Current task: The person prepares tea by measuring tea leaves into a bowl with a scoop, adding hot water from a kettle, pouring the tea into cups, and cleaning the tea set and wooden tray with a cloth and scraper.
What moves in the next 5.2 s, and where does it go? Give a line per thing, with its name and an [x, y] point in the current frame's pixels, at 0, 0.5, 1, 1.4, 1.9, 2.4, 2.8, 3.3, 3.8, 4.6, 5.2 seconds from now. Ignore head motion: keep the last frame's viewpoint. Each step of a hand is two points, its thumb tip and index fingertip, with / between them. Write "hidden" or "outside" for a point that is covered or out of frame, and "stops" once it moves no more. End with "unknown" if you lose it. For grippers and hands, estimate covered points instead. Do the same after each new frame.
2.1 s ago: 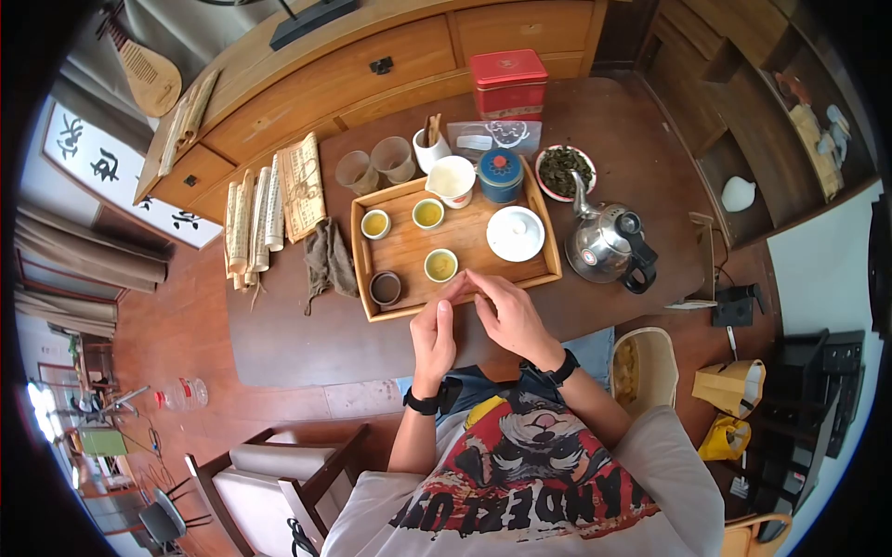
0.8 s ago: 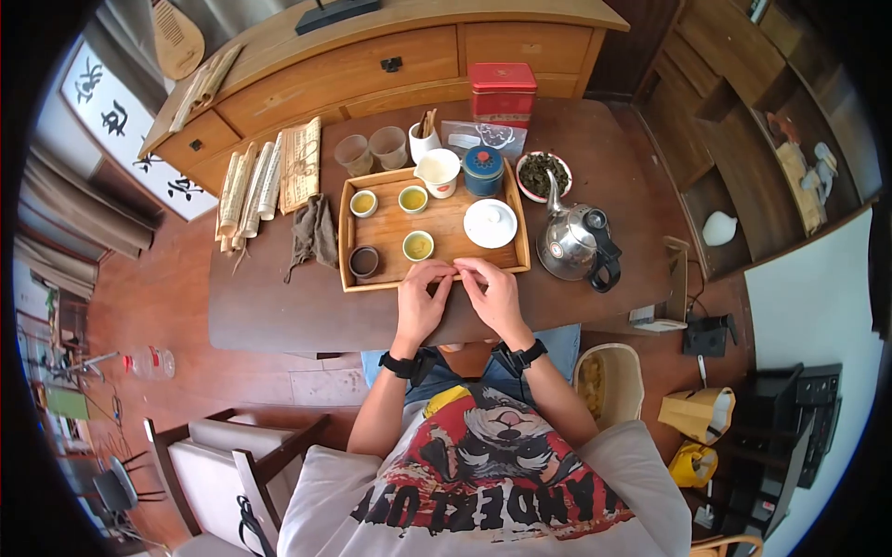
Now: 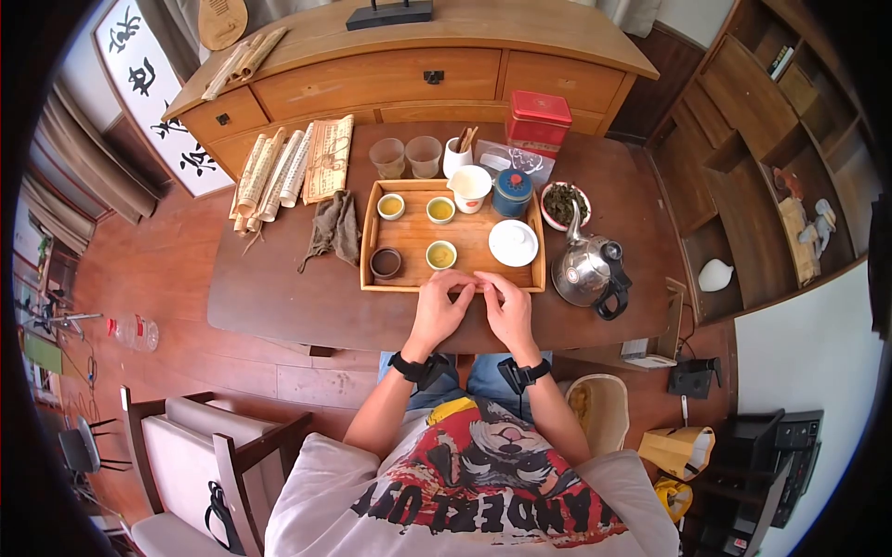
curved bamboo tea tongs: [468, 139] [468, 139] [468, 139] [468, 139] [467, 132] [466, 122] [466, 207] [454, 237] [460, 260] [455, 250] [467, 253]
straight bamboo tea tongs: hidden hidden hidden hidden hidden hidden [467, 214] [460, 239] [472, 246] [527, 236] [535, 234]
left hand: [472, 285]/[473, 279] [477, 151]/[462, 134] [476, 148]/[464, 126] [472, 153]/[461, 134] [475, 143]/[466, 133] [458, 109]/[453, 104] [432, 198]/[430, 190] [467, 243]/[467, 238] [460, 246]/[474, 257] [454, 248]/[462, 243] [403, 241]/[453, 253]
right hand: [486, 283]/[479, 273] [486, 284]/[480, 273] [486, 285]/[480, 274] [486, 286]/[482, 273] [487, 286]/[482, 273] [487, 286]/[482, 273] [505, 245]/[521, 218] [470, 265]/[472, 268] [487, 262]/[471, 283] [509, 252]/[501, 264] [516, 252]/[507, 261]

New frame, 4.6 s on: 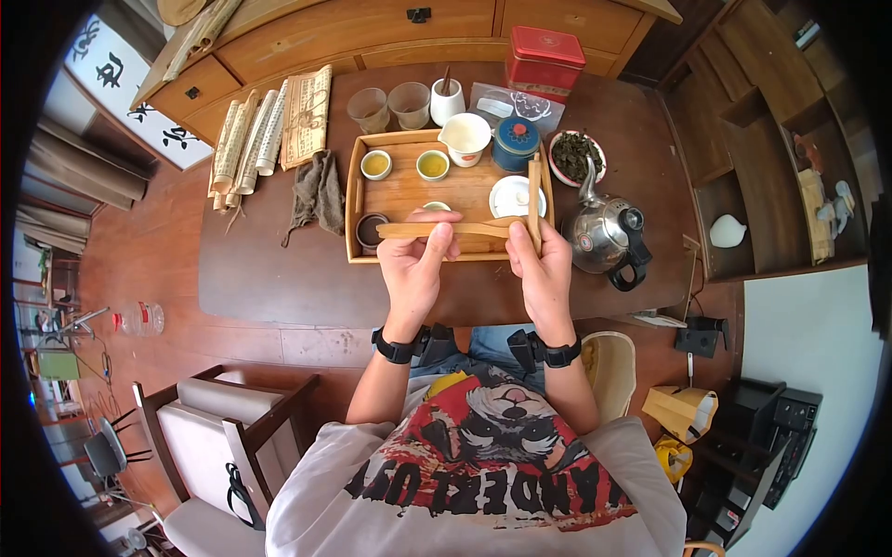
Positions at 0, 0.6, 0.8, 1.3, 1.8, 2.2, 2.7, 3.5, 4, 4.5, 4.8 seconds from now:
curved bamboo tea tongs: [446, 230] [461, 235] [472, 243] [481, 250] [480, 237] [487, 249] [495, 266] [474, 244] [482, 233] [517, 251] [468, 208]
straight bamboo tea tongs: [534, 203] [543, 200] [536, 201] [546, 197] [553, 200] [581, 201] [585, 208] [662, 233] [601, 215] [508, 265] [488, 247]
left hand: [445, 223]/[455, 215] [383, 222]/[445, 228] [420, 234]/[451, 235] [452, 261]/[459, 254] [449, 249]/[454, 247] [456, 253]/[460, 258] [466, 265]/[471, 270] [469, 264]/[464, 252] [468, 251]/[461, 263] [495, 252]/[481, 242] [453, 231]/[442, 240]
right hand: [512, 223]/[503, 235] [521, 222]/[511, 232] [515, 223]/[509, 230] [521, 217]/[515, 220] [525, 219]/[520, 216] [543, 223]/[529, 233] [545, 232]/[539, 233] [615, 228]/[598, 229] [564, 230]/[555, 259] [489, 264]/[493, 249] [508, 257]/[516, 235]

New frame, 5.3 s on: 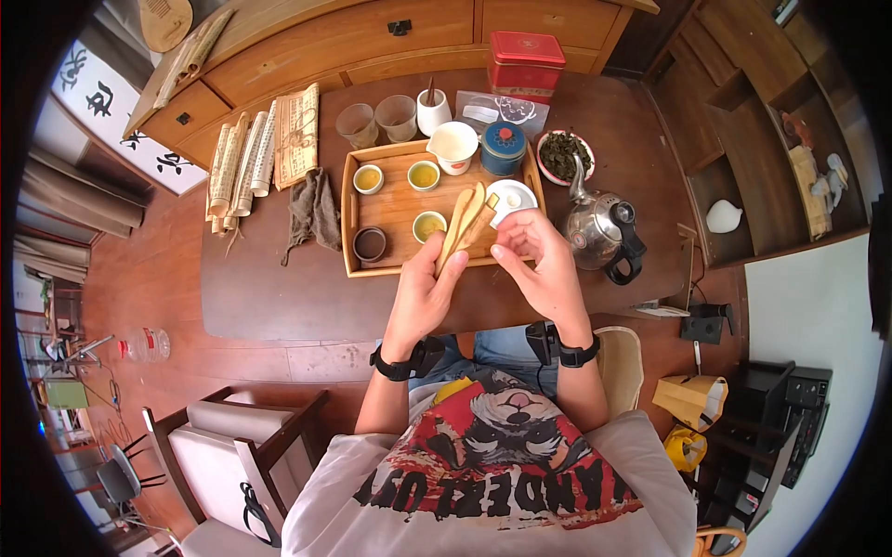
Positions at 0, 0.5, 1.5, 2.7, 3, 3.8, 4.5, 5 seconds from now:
curved bamboo tea tongs: [459, 227] [488, 245] [489, 248] [515, 148] [477, 68] [438, 83] stops
straight bamboo tea tongs: [475, 226] [501, 249] [495, 253] [520, 153] [480, 70] hidden hidden hidden
left hand: [462, 250]/[451, 262] [482, 266]/[475, 273] [488, 278]/[485, 271] [403, 249]/[393, 215] [416, 261]/[409, 230] [383, 249]/[382, 228] [391, 213]/[378, 192] [359, 136]/[365, 101]
right hand: [506, 227]/[502, 239] [506, 228]/[499, 213] [474, 238]/[473, 230] [482, 113]/[479, 140] [450, 48]/[455, 83] [425, 74]/[442, 84] [445, 241]/[465, 254] [466, 272]/[467, 259]

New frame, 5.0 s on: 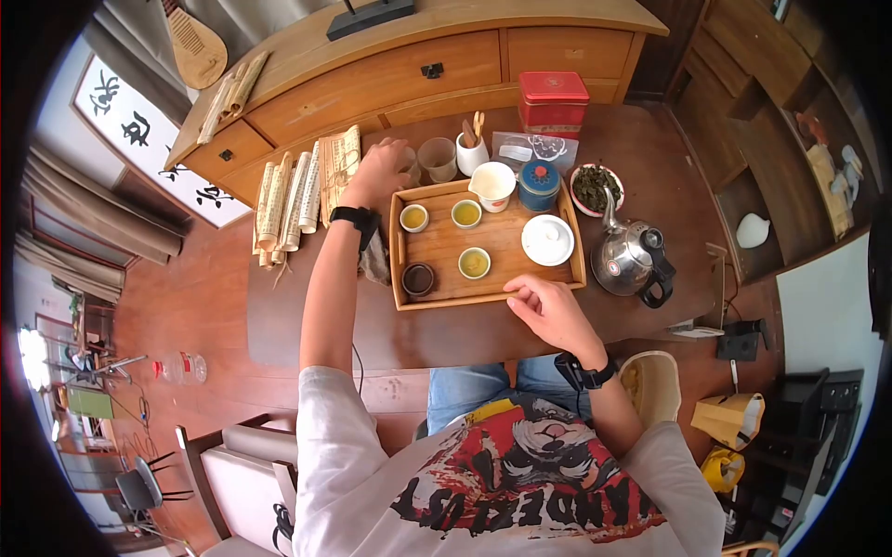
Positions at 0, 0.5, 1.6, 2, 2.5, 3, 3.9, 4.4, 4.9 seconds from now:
left hand: [402, 177]/[406, 144] [406, 176]/[403, 153] [439, 176]/[429, 131] [412, 178]/[405, 144] [448, 163]/[432, 113] [469, 158]/[468, 119] [469, 161]/[465, 115] [495, 221]/[500, 214] [481, 282]/[461, 245]
right hand: [510, 303]/[510, 291] [514, 303]/[512, 298] [513, 306]/[511, 299] [516, 308]/[514, 301] [514, 307]/[514, 301] [525, 307]/[526, 304] [535, 305]/[535, 303] [546, 281]/[549, 288] [537, 284]/[534, 283]

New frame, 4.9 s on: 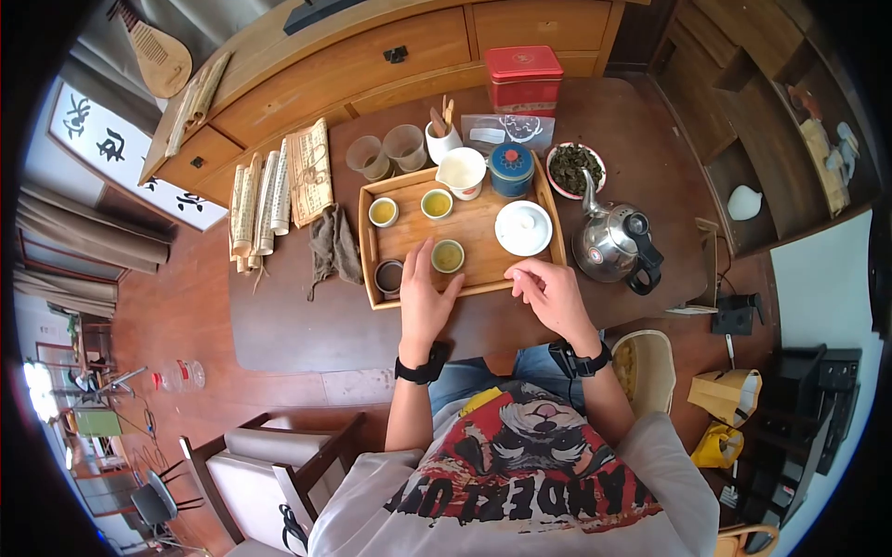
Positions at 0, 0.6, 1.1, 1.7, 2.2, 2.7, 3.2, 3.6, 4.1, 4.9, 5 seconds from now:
small celadon teacup: [447, 256] [446, 253] [438, 184] [464, 161] [455, 243] [455, 254] stops
small celadon teacup: [436, 205] [436, 205] [436, 205] [436, 205] [436, 205] [436, 205] [436, 203] [423, 200] [444, 163] [436, 218] [437, 218]
left hand: [456, 276]/[432, 239] [460, 267]/[431, 227] [453, 200]/[426, 155] [448, 167]/[476, 137] [458, 255]/[452, 223] [457, 257]/[435, 221] [449, 220]/[425, 184] [442, 214]/[421, 193] [444, 178]/[443, 145] [443, 232]/[431, 209] [446, 230]/[433, 207]

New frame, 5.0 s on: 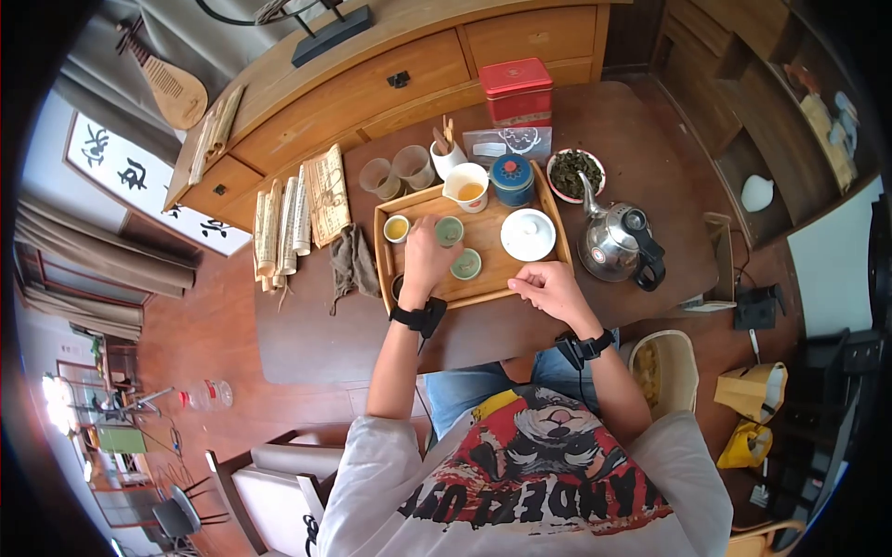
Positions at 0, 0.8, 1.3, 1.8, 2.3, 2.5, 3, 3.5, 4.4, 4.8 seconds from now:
small celadon teacup: [396, 228] [396, 229] [399, 227] [433, 196] [420, 203] [416, 206] [406, 212] [405, 227] [404, 219] [404, 216]
left hand: [456, 242]/[443, 221] [403, 244]/[389, 213] [408, 241]/[394, 213] [441, 210]/[429, 181] [452, 182]/[455, 159] [448, 185]/[456, 161] [408, 224]/[406, 196] [411, 241]/[403, 215] [450, 188]/[465, 168] [409, 227]/[402, 203]
right hand: [510, 283]/[516, 290] [492, 260]/[507, 270] [472, 204]/[468, 163] [466, 213]/[470, 179] [466, 216]/[471, 143] [466, 214]/[471, 143] [466, 212]/[471, 181] stops

